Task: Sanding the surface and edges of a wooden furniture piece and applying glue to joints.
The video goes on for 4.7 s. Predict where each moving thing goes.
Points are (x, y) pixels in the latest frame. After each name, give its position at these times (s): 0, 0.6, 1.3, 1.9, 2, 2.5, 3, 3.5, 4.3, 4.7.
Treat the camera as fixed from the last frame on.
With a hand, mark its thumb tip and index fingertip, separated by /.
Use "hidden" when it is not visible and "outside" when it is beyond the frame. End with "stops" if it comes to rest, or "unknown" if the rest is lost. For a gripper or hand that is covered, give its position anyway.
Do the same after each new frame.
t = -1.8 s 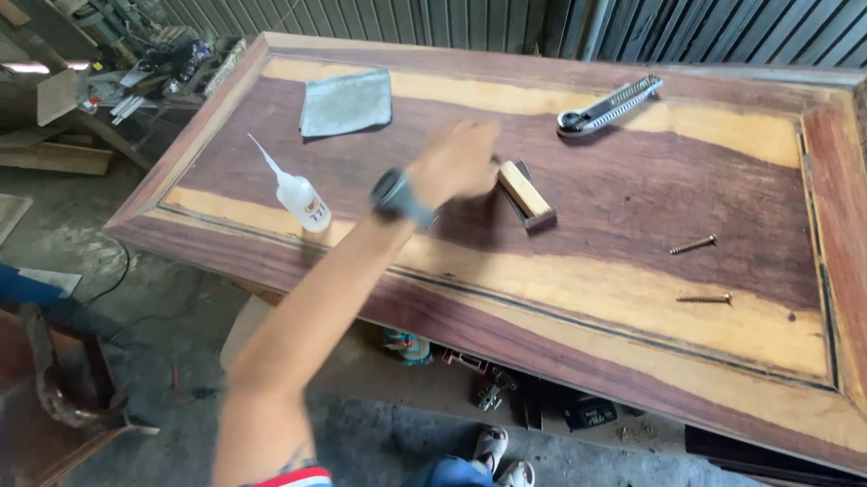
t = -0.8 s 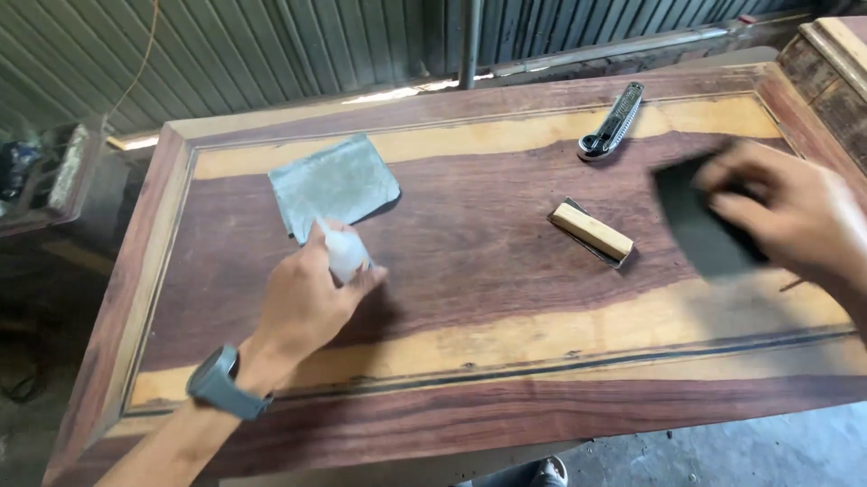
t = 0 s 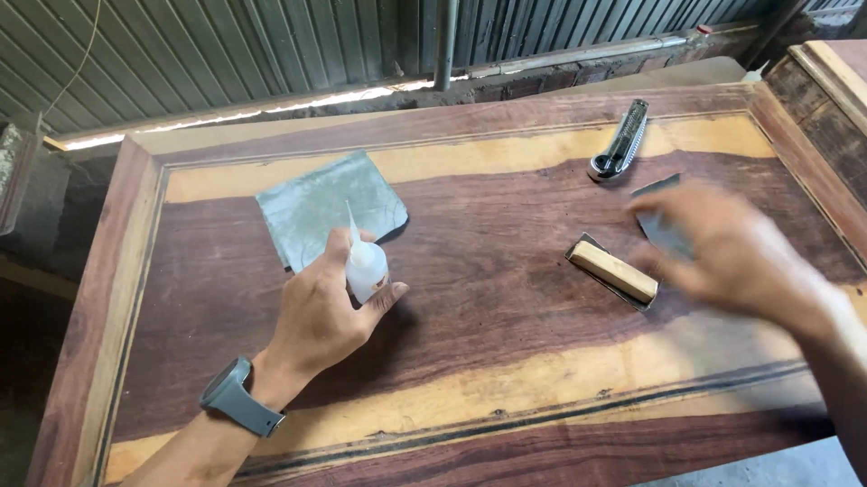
white plastic glue bottle: (364, 266) (355, 257) (422, 184) (430, 144) (431, 143) (432, 146) (439, 150) (440, 149) stops
wooden sanding block: (614, 272) (554, 190) (608, 221) (702, 216) (698, 210) (701, 203) stops
dark sandpaper piece: (662, 219) (679, 208) stops
left hand: (402, 288)/(369, 244) (390, 273)/(353, 237) (449, 209)/(432, 173) (442, 160)/(457, 129) (440, 159)/(457, 128) (441, 157)/(466, 128) (432, 150)/(468, 132) (435, 146)/(468, 130) (433, 140)/(472, 130) (440, 137)/(475, 130)
right hand: (627, 251)/(625, 217) (536, 182)/(534, 170) (587, 223)/(588, 206) (695, 214)/(681, 184) (693, 207)/(675, 181) (697, 195)/(689, 175) stops

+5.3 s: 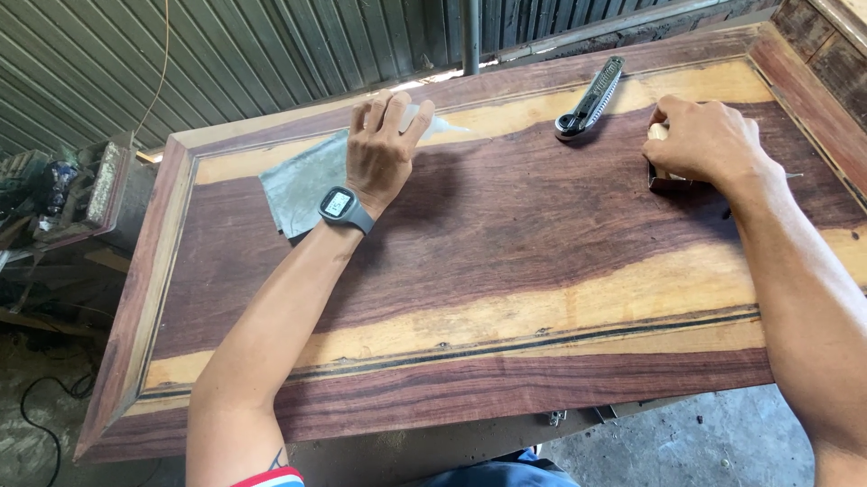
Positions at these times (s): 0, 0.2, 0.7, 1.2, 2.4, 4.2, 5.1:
white plastic glue bottle: (417, 123) (417, 122) (419, 123) (408, 115) outside hidden hidden
silver and black utility knife: (591, 99) (591, 99) (591, 99) (591, 99) (813, 275) (724, 206) (724, 206)
left hand: (399, 113)/(428, 104) (402, 110)/(428, 103) (410, 110)/(431, 103) (415, 124)/(413, 94) outside unknown
right hand: (661, 148)/(661, 133) (660, 148)/(664, 131) (660, 147)/(662, 130) (605, 133)/(638, 100) (860, 302)/(797, 265) (551, 136)/(590, 142) (581, 129)/(594, 138)

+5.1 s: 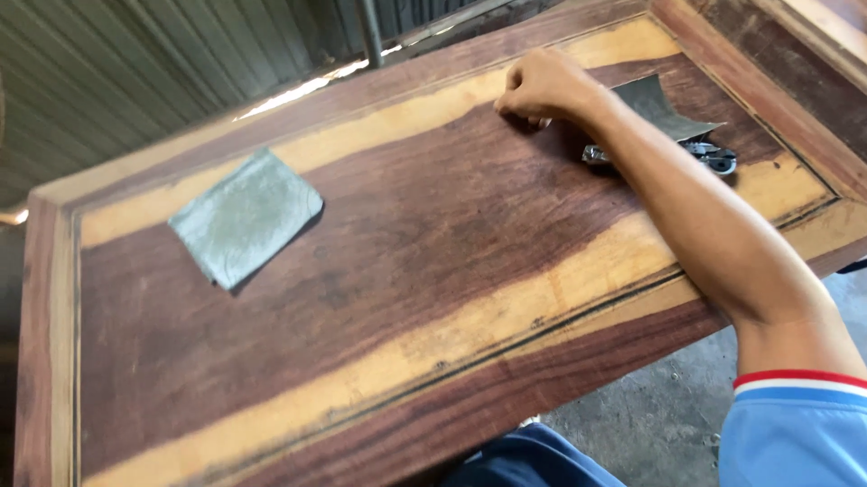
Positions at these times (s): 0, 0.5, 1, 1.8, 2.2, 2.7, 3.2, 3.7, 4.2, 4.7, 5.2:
silver and black utility knife: (661, 157) (661, 157) (655, 175) (773, 154) (767, 486) outside outside outside outside outside outside
right hand: (504, 107)/(519, 115) (680, 183)/(672, 153) (702, 191)/(718, 163) (753, 210)/(763, 173) outside/(719, 461) outside outside outside outside outside outside/(362, 472)

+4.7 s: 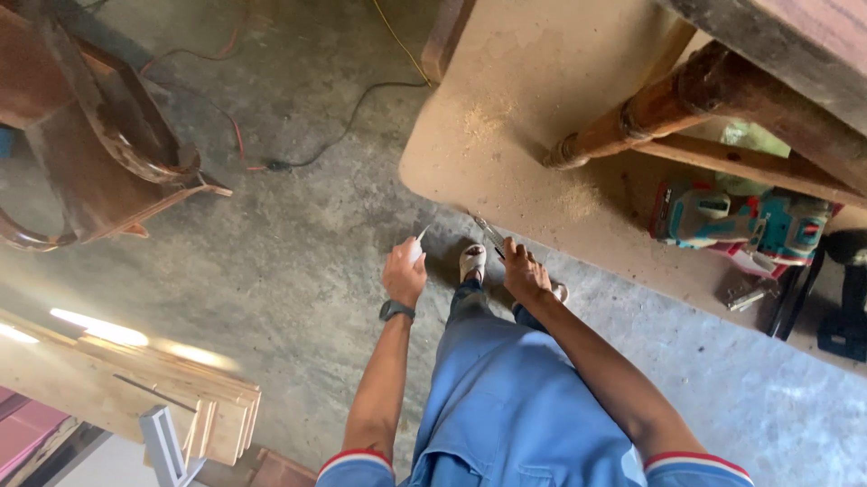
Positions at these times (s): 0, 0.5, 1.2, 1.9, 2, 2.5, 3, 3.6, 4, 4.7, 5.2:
white plastic glue bottle: (413, 252) (395, 223) hidden outside outside outside outside outside outside outside outside
silver and black utility knife: (494, 238) (548, 194) (588, 214) stops
left hand: (424, 257)/(413, 241) (413, 224)/(371, 201) unknown
right hand: (497, 263)/(506, 241) (562, 224)/(572, 189) unknown

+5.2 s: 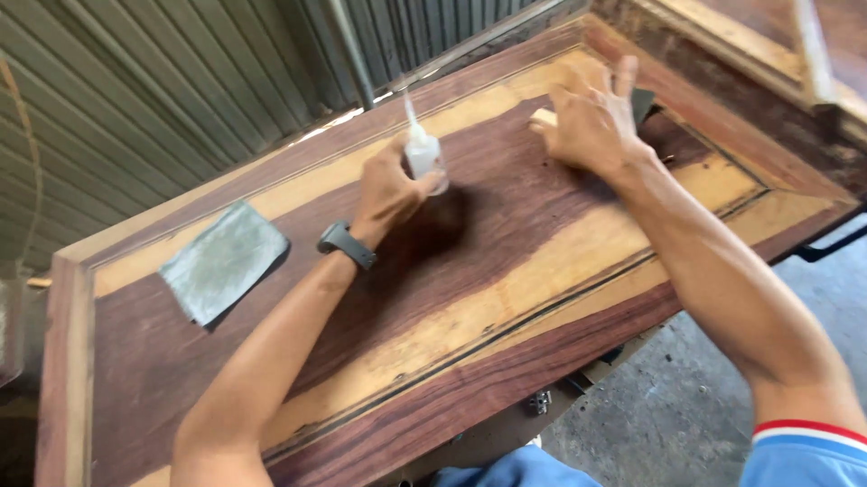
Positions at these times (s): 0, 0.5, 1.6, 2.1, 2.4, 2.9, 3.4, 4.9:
white plastic glue bottle: (424, 157) (325, 183) stops
wooden sanding block: (558, 127) (484, 166) (465, 180) (471, 186) (471, 181) (499, 138) (456, 144) (489, 70)
left hand: (439, 172)/(434, 155) (346, 205)/(318, 182) (345, 202)/(318, 184) (343, 203)/(313, 185) (344, 204)/(315, 185) (344, 200)/(311, 184) (350, 202)/(318, 184) (348, 196)/(318, 185)
right hand: (527, 122)/(539, 96) (468, 181)/(472, 158) (447, 189)/(445, 169) (453, 194)/(444, 175) (451, 189)/(446, 170) (479, 141)/(488, 125) (446, 151)/(444, 132) (482, 79)/(487, 70)

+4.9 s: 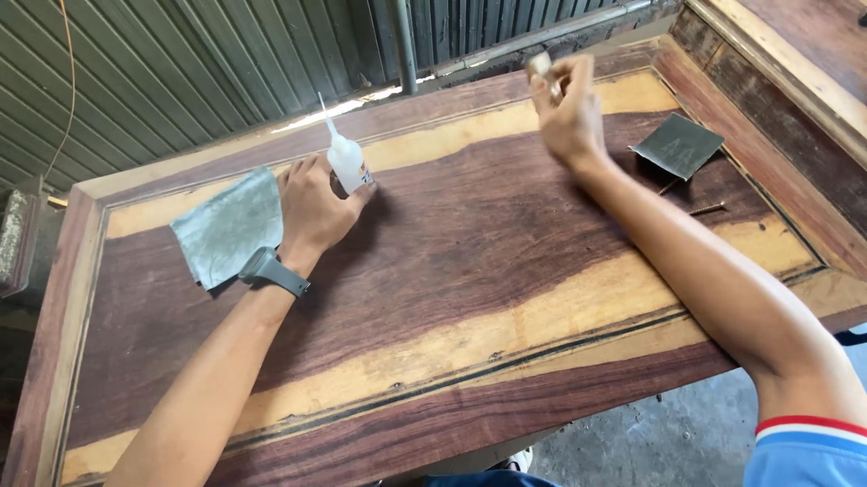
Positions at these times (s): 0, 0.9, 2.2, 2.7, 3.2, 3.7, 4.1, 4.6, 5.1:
white plastic glue bottle: (348, 162) (330, 156) (330, 157) (329, 155) (331, 157) (332, 148) (335, 148) (342, 152) (334, 145)
wooden sanding block: (547, 77) (474, 100) (467, 110) (458, 112) (449, 124) (460, 208) (548, 259) (507, 231) (456, 214)
left hand: (374, 184)/(345, 166) (355, 179)/(321, 163) (354, 180)/(323, 164) (355, 178)/(322, 157) (355, 180)/(320, 163) (355, 173)/(325, 149) (357, 172)/(321, 149) (362, 174)/(324, 149) (356, 170)/(317, 150)
right hand: (538, 86)/(546, 78) (465, 93)/(485, 87) (449, 111)/(453, 108) (452, 108)/(471, 111) (437, 125)/(453, 125) (456, 212)/(462, 201) (537, 270)/(551, 247) (501, 237)/(518, 227) (448, 226)/(461, 218)

